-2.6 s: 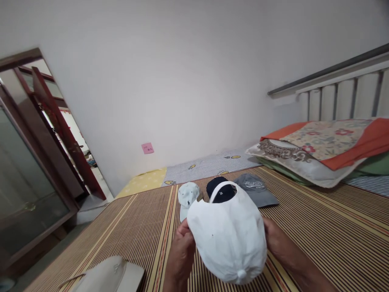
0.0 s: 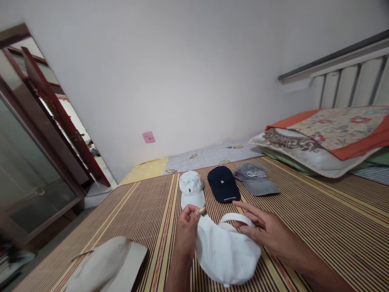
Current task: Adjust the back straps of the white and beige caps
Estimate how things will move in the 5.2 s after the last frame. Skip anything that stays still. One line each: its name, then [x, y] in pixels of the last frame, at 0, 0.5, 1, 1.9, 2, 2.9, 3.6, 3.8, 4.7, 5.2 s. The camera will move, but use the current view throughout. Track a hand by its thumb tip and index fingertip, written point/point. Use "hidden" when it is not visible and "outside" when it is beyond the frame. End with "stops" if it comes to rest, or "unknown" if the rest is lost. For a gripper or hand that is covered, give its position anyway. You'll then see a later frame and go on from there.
white CK logo cap: [227, 251] [230, 256] [233, 257] [236, 262] [237, 262] [240, 269] [240, 264] [238, 264] [239, 271] [238, 269]
left hand: [203, 210]/[199, 215] [220, 235]/[218, 237] [210, 218]/[207, 222] [213, 227]/[211, 230] [212, 227]/[212, 231] [233, 241]/[219, 238] [221, 228]/[218, 231] [217, 229]/[216, 232] [211, 233]/[214, 236] [215, 235]/[218, 241]
right hand: [237, 226]/[229, 206] [242, 231]/[231, 221] [241, 226]/[232, 214] [245, 243]/[238, 237] [245, 245]/[236, 235] [242, 231]/[236, 226] [245, 244]/[234, 231] [247, 242]/[235, 229] [242, 227]/[238, 225] [243, 222]/[240, 221]

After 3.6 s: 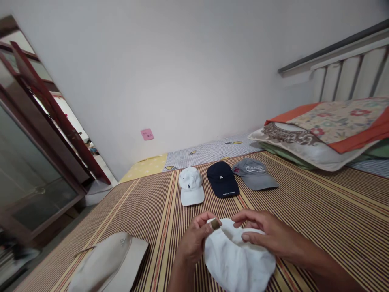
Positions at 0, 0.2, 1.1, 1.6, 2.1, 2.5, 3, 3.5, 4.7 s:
white CK logo cap: [238, 256] [236, 256] [237, 263] [236, 261] [239, 263] [239, 264] [239, 264] [239, 265] [240, 260]
left hand: [219, 223]/[217, 225] [215, 224]/[215, 226] [210, 228]/[212, 230] [213, 230]/[217, 235] [217, 231]/[218, 237] [217, 232]/[219, 239] [216, 229]/[218, 236] [214, 231]/[217, 236] [221, 230]/[219, 235]
right hand: [243, 237]/[233, 225] [245, 236]/[233, 223] [240, 221]/[236, 219] [241, 217]/[238, 216] [237, 227]/[238, 231] [237, 227]/[238, 232] [237, 228]/[238, 233] [236, 231]/[238, 237] [240, 234]/[249, 248]

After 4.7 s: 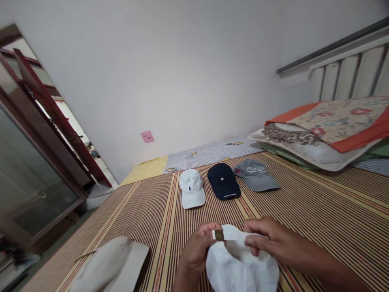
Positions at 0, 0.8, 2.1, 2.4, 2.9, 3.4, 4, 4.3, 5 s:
white CK logo cap: [242, 264] [244, 271] [238, 264] [238, 263] [240, 266] [244, 270] [244, 274] [242, 273] [244, 270]
left hand: [222, 234]/[221, 238] [216, 219]/[226, 240] [225, 237]/[218, 227] [226, 237]/[219, 227] [226, 240]/[221, 226] [226, 235]/[224, 240] [227, 244]/[226, 247] [226, 243]/[225, 247] [214, 235]/[213, 242]
right hand: [242, 237]/[251, 251] [232, 235]/[243, 250] [237, 232]/[249, 245] [237, 232]/[247, 243] [237, 231]/[245, 241] [236, 235]/[245, 244] [239, 239]/[246, 247] [238, 238]/[246, 246] [250, 229]/[255, 236]

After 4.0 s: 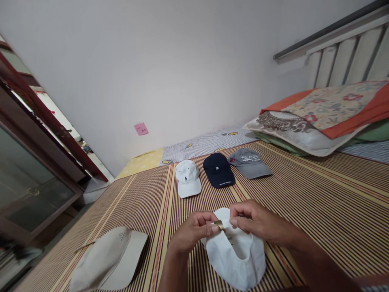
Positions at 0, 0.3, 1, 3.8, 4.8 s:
white CK logo cap: [236, 253] [234, 253] [236, 250] [222, 222] [227, 217]
left hand: [220, 228]/[219, 231] [219, 227]/[218, 231] [207, 220]/[207, 227] [194, 202]/[206, 199] [192, 196]/[210, 189]
right hand: [231, 222]/[238, 230] [231, 222]/[238, 229] [242, 213]/[246, 219] [230, 188]/[215, 190] [239, 183]/[217, 182]

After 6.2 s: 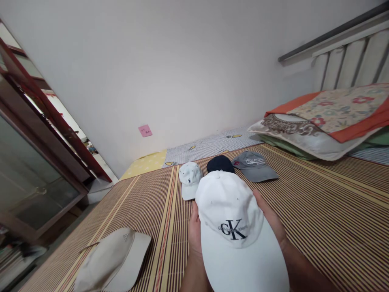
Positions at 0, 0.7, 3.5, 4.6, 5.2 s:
white CK logo cap: [237, 232] [241, 228] [219, 233] [273, 202] [270, 202]
left hand: [198, 199]/[215, 190] [201, 200]/[214, 192] [186, 200]/[202, 194] [245, 185]/[244, 181] [240, 188]/[244, 191]

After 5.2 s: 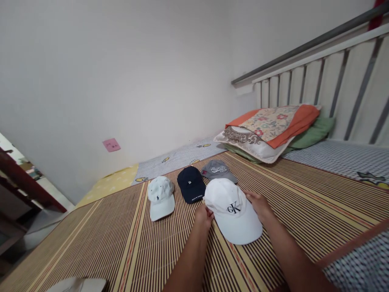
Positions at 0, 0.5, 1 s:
left hand: [207, 199]/[210, 201] [216, 211]/[217, 212] [220, 217]/[215, 214]
right hand: [245, 195]/[241, 192] [250, 200]/[248, 197] [251, 205]/[247, 202]

